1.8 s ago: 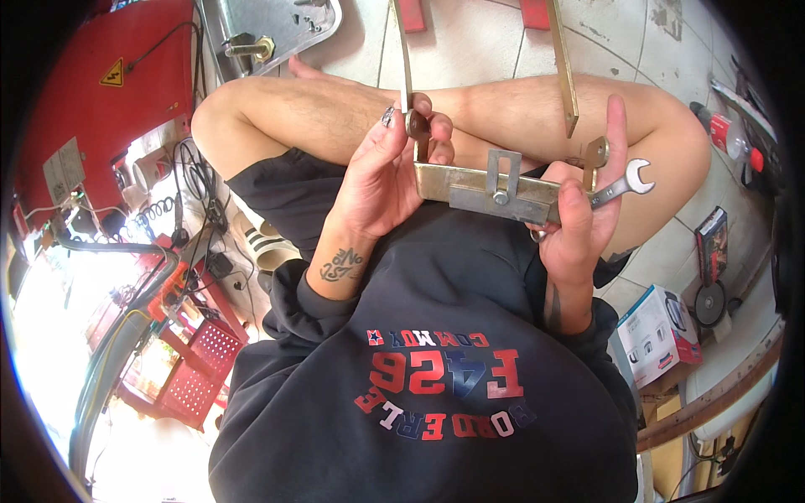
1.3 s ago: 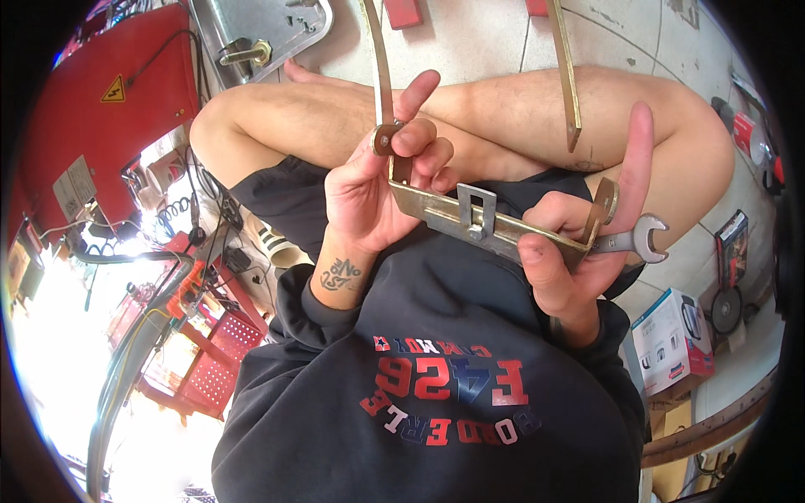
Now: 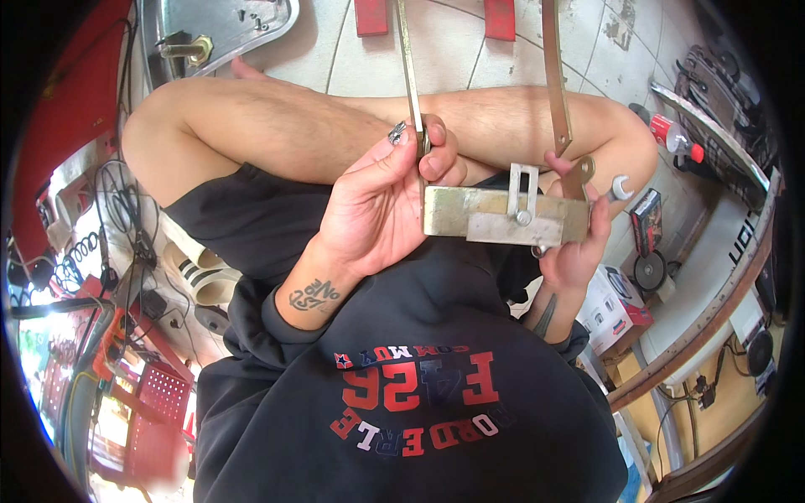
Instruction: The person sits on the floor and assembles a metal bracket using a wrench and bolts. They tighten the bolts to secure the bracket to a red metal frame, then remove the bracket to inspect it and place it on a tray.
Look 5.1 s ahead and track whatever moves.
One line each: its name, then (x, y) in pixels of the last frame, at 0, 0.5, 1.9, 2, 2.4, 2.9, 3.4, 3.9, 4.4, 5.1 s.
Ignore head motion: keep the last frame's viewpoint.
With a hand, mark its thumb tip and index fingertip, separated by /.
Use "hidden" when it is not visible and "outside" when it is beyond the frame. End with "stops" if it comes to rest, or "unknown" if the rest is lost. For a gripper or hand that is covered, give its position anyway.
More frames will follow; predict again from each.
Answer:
U-shaped metal bracket with slotted plate: (506, 215) (498, 220) (462, 200) (465, 201) (468, 198) (479, 193) (481, 191) (479, 173) (477, 175) (488, 181)
silver combination wrench: (608, 199) (596, 214) (558, 154) (561, 149) (565, 151) (579, 142) (584, 144) (578, 127) (559, 144) outside
long brass-colored link bar: (409, 69) (402, 68) (395, 25) (397, 39) (393, 35) (391, 35) (390, 43) (388, 38) (389, 28) (415, 42)
brass-colored link bar with slotted end: (553, 75) (553, 75) (544, 54) (544, 56) (546, 54) (549, 55) (548, 56) (548, 54) (543, 41) outside
left hand: (406, 126)/(432, 137) (398, 122)/(425, 131) (362, 126)/(419, 105) (373, 137)/(419, 105) (380, 121)/(410, 114) (392, 112)/(416, 125) (408, 123)/(421, 111) (411, 112)/(420, 114) (423, 116)/(386, 50) (469, 130)/(467, 90)
right hand: (605, 190)/(555, 153) (516, 234)/(583, 154) (526, 164)/(540, 112) (532, 152)/(536, 110) (547, 143)/(526, 154) (588, 147)/(532, 139) (584, 137)/(535, 111) (573, 119)/(531, 123) (603, 125)/(526, 111) outside

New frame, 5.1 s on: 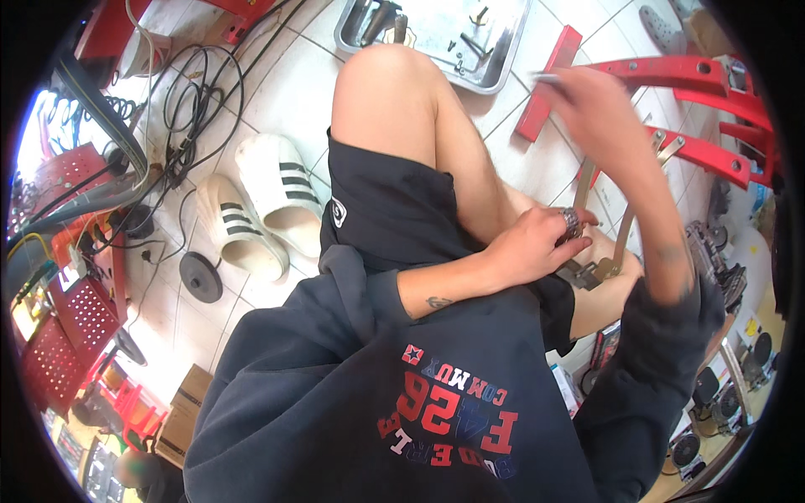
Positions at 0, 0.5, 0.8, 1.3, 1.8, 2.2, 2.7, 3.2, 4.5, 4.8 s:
silver combination wrench: (551, 79) (454, 62) (490, 44) (587, 190) (560, 193) (559, 209) (564, 207) (630, 338) (535, 265) (530, 263)
long brass-colored link bar: (584, 184) (617, 106) (591, 190) (600, 141) (595, 149) (594, 160) (591, 165) (585, 180) (589, 204) (591, 200)
left hand: (585, 244)/(592, 223) (580, 254)/(569, 241) (584, 266)/(575, 221) (575, 241)/(578, 229) (559, 226)/(577, 218) (545, 228)/(579, 214) (541, 205)/(563, 210) (550, 204)/(570, 209) (538, 214)/(554, 206) (549, 217)/(561, 209)
right hand: (547, 85)/(547, 76) (460, 67)/(460, 60) (481, 51)/(485, 49) (562, 210)/(568, 210) (554, 215)/(577, 206) (555, 224)/(572, 217) (555, 216)/(566, 208) (587, 296)/(603, 279) (543, 258)/(546, 254) (527, 255)/(544, 241)

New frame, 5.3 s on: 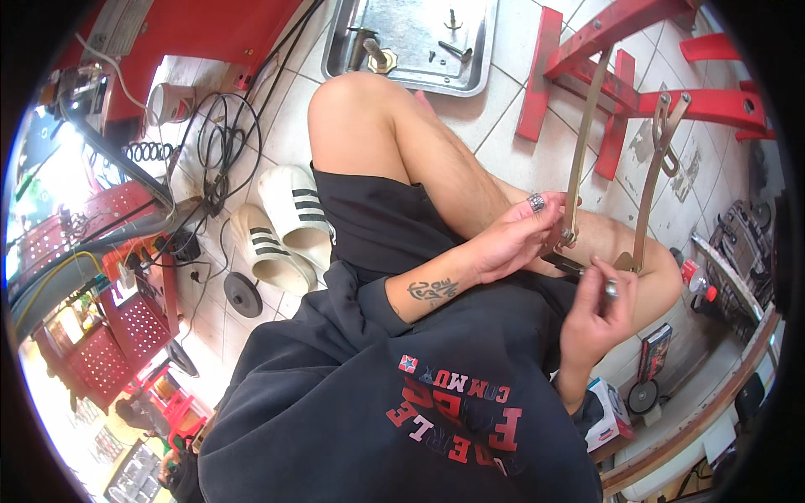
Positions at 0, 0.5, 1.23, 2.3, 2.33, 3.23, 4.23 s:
U-shaped metal bracket with slotted plate: (572, 265) (580, 271) (580, 271) (580, 271) (580, 271) (580, 271) (591, 262)
silver combination wrench: (611, 290) (668, 307) (642, 328) (647, 313) (647, 312) (643, 304) (632, 283)
left hand: (556, 203)/(573, 198) (426, 45)/(427, 38) (415, 56)/(408, 49) (443, 52)/(442, 42) (441, 50)/(439, 41) (437, 37)/(424, 31) (622, 284)/(612, 242)
right hand: (590, 269)/(594, 257) (700, 280)/(686, 262) (684, 301)/(673, 283) (683, 284)/(670, 268) (685, 281)/(670, 265) (678, 271)/(665, 257) (629, 265)/(625, 251)

